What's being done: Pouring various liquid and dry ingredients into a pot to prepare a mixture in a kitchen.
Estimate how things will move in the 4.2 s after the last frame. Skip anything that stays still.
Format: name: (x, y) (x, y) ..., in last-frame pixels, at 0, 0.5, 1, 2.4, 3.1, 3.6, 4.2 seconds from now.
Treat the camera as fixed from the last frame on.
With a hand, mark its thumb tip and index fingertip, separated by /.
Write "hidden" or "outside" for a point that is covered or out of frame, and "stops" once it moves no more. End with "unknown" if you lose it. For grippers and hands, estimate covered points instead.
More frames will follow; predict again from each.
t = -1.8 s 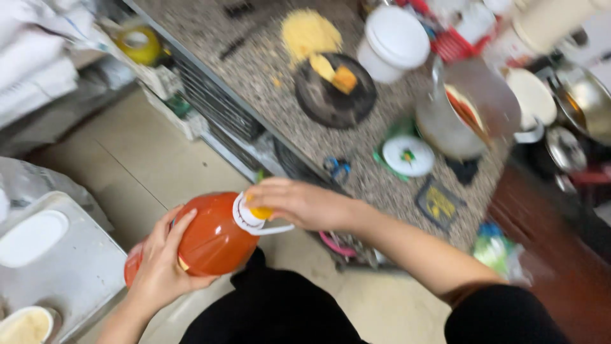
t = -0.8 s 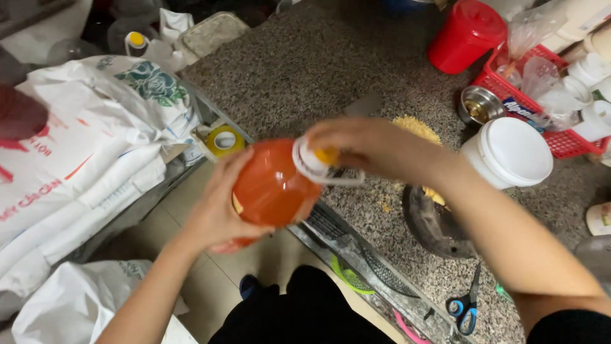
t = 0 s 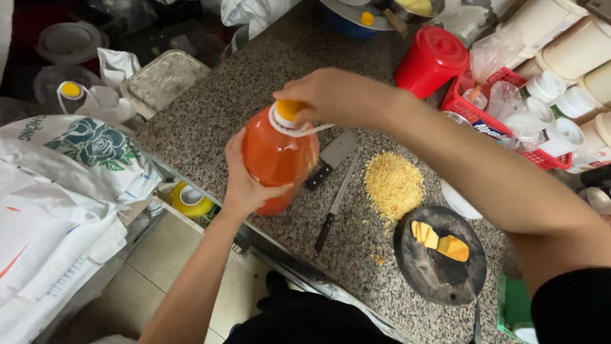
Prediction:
large bottle of orange sauce: (280, 155) (277, 143) (261, 123) hidden (269, 136) stops
left hand: (290, 187)/(245, 129) (296, 172)/(240, 132) (280, 164)/(231, 127) outside outside outside outside
right hand: (292, 126)/(275, 97) (275, 113)/(286, 87) (407, 310)/(414, 297) outside outside outside (329, 308)/(326, 293)

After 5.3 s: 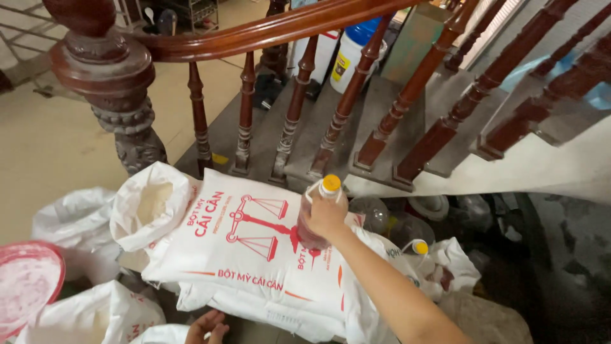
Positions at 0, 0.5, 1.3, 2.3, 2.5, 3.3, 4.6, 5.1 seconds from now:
clear bottle of dark red sauce: (320, 215) (336, 306) hidden hidden hidden hidden hidden hidden
yellow cap of the dark red sauce bottle: (331, 182) (378, 307) hidden hidden hidden hidden hidden hidden
left hand: (220, 320)/(212, 308) outside/(264, 320) unknown
right hand: (305, 213)/(313, 202) (362, 310)/(367, 317) unknown

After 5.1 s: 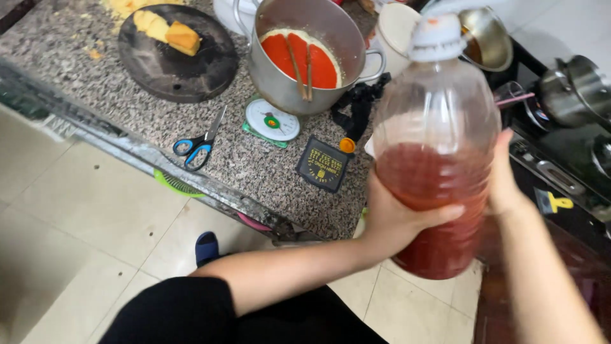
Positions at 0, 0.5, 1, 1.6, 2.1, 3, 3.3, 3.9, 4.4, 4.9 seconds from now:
clear bottle of dark red sauce: (436, 158) (448, 165) (453, 152) stops
left hand: (459, 209)/(403, 154) (443, 145)/(443, 154) (443, 127)/(456, 148) (442, 121)/(450, 154) (445, 112)/(450, 140) (447, 114)/(451, 142) (444, 113)/(454, 138) (440, 113)/(455, 137) (443, 110)/(461, 136) (444, 107)/(462, 136)
right hand: (512, 131)/(449, 133) (470, 73)/(457, 102) (461, 63)/(450, 98) (462, 71)/(448, 110) (459, 64)/(455, 99) (462, 66)/(462, 87) (465, 69)/(464, 85) (467, 69)/(467, 81) (459, 62)/(454, 91) (462, 70)/(460, 91)

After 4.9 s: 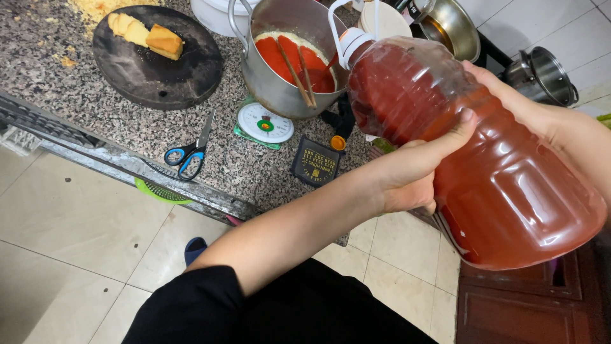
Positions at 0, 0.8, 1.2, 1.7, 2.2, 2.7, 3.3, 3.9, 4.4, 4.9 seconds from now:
clear bottle of dark red sauce: (470, 148) (468, 145) (467, 143) (448, 154) (405, 163) (391, 174) (335, 183) (313, 167) (321, 168) (369, 176)
yellow cap of the dark red sauce bottle: (338, 142) (338, 142) (338, 142) (338, 142) hidden hidden hidden (340, 143) (338, 135) (380, 125)
left hand: (474, 111)/(476, 135) (467, 111)/(471, 130) (469, 108)/(469, 129) (465, 142)/(472, 157) (443, 196)/(429, 209) (430, 219)/(372, 191) (345, 234)/(314, 169) (318, 213)/(298, 153) (322, 213)/(290, 149) (364, 202)/(339, 159)
right hand: (471, 70)/(461, 87) (546, 97)/(520, 109) (570, 60)/(537, 82) (468, 85)/(450, 107) (444, 115)/(409, 127) (426, 132)/(399, 135) (385, 184)/(361, 163) (346, 140)/(351, 140) (332, 136)/(349, 129) (399, 140)/(400, 113)

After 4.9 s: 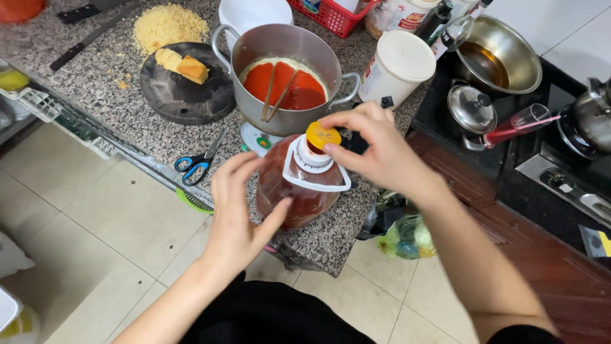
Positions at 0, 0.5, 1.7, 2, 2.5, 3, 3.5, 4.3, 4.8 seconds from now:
clear bottle of dark red sauce: (299, 182) (299, 182) (195, 272) (64, 288) outside outside outside outside outside
yellow cap of the dark red sauce bottle: (323, 136) (318, 151) hidden hidden hidden outside outside outside hidden
left hand: (291, 207)/(258, 159) (313, 213)/(313, 184) (181, 244)/(189, 230) (76, 239)/(67, 241) outside outside outside outside outside
right hand: (332, 150)/(331, 122) (332, 161)/(304, 134) (189, 220)/(208, 188) (117, 223)/(153, 192) outside/(2, 139) outside outside outside outside

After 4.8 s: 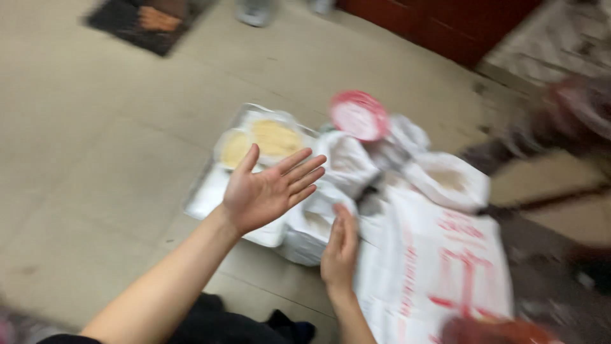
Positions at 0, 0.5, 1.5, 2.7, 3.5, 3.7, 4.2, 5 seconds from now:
left hand: (255, 142)/(313, 152) (78, 225)/(89, 228) outside unknown
right hand: (335, 220)/(328, 209) (82, 131)/(87, 112) outside unknown

